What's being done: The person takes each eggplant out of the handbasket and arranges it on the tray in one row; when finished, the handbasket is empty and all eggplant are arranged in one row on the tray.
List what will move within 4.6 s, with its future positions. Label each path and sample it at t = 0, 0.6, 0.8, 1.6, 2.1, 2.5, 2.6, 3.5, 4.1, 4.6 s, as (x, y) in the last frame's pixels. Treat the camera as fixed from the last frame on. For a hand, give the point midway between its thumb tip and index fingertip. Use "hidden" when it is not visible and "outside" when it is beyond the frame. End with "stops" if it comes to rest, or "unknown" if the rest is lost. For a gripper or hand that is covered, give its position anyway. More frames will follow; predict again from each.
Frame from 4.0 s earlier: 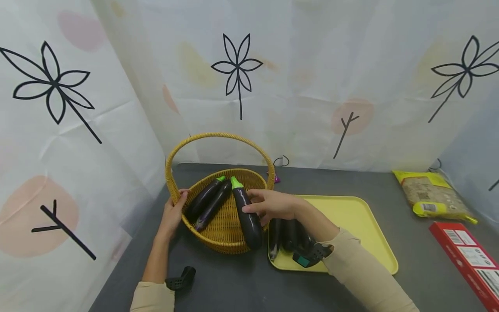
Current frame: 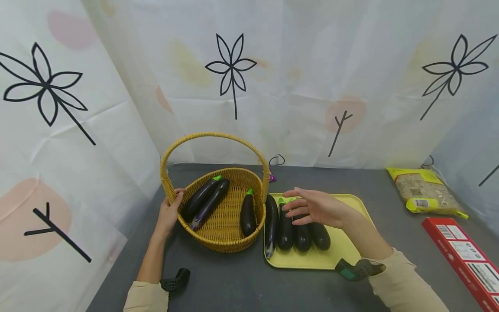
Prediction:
long slender purple eggplant: (211, 204) (211, 204) (211, 204) (211, 204) (210, 204) (210, 202) (210, 202) (210, 197) (215, 193) (222, 192)
right hand: (289, 194) (242, 194) (232, 192) (224, 188) (219, 189) (213, 192) (212, 193) (213, 183) (218, 180) (223, 180)

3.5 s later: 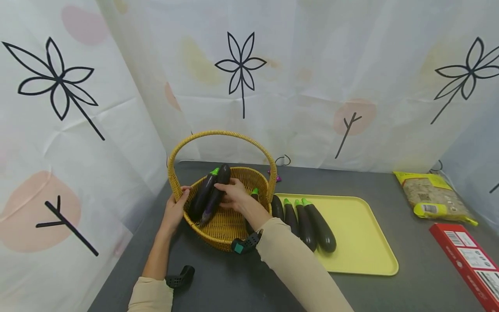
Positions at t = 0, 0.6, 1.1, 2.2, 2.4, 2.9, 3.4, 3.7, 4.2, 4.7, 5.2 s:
long slender purple eggplant: (216, 195) (221, 192) (229, 191) (274, 227) (289, 228) (331, 226) (348, 227) (340, 225) (337, 227) stops
right hand: (219, 181) (224, 178) (229, 178) (269, 207) (286, 209) (330, 206) (344, 211) (334, 211) (329, 212) (333, 210) (334, 211)

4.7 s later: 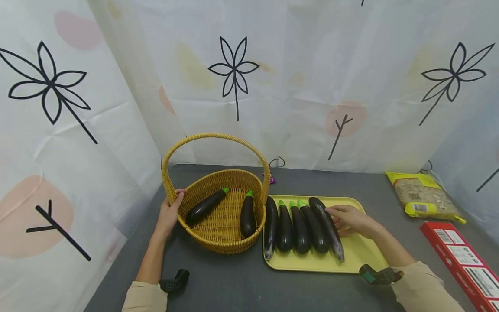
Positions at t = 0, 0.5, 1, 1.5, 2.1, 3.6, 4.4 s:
right hand: (327, 211) (328, 211) (341, 206) (329, 198) (288, 201) (221, 193) (210, 194)

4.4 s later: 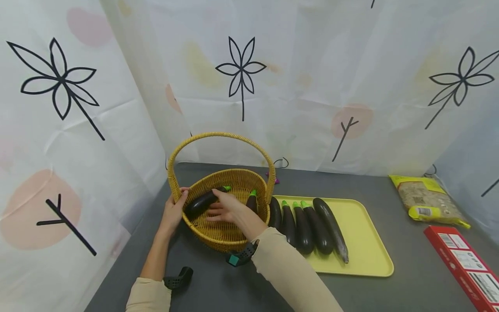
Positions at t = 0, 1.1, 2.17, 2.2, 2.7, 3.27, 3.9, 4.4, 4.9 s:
dark eggplant with green stem: (203, 203) (202, 200) (210, 190) (209, 191) (219, 197) (240, 215) (283, 235) (321, 233) (355, 222)
right hand: (214, 193) (205, 192) (213, 181) (212, 180) (220, 186) (237, 202) (277, 220) (317, 220) (352, 209)

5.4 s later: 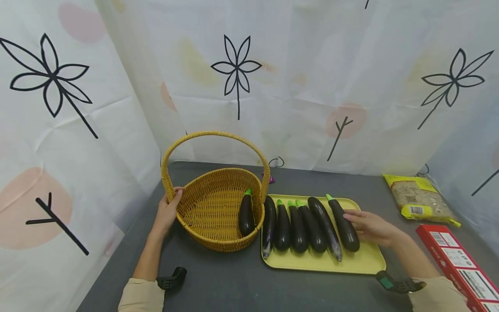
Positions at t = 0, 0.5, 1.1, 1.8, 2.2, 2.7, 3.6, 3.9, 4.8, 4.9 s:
short eggplant with green stem: (246, 214) (246, 214) (246, 214) (246, 214) (246, 214) (246, 214) (246, 214) (241, 216) (236, 219) (235, 219)
right hand: (344, 215) (338, 217) (340, 217) (340, 195) (296, 196) (252, 198) (222, 193) (228, 188) stops

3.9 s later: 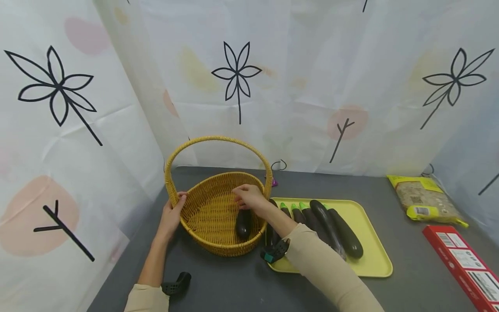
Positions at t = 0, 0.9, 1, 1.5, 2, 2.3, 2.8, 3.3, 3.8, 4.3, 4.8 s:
short eggplant with green stem: (244, 220) (239, 223) (239, 223) (231, 224) (225, 226) (224, 226) (223, 226) (225, 208) (234, 210) (259, 221) (291, 228)
right hand: (231, 192) (234, 192) (233, 193) (231, 199) (221, 209) (216, 216) (216, 220) (222, 196) (231, 196) (254, 206) (286, 213)

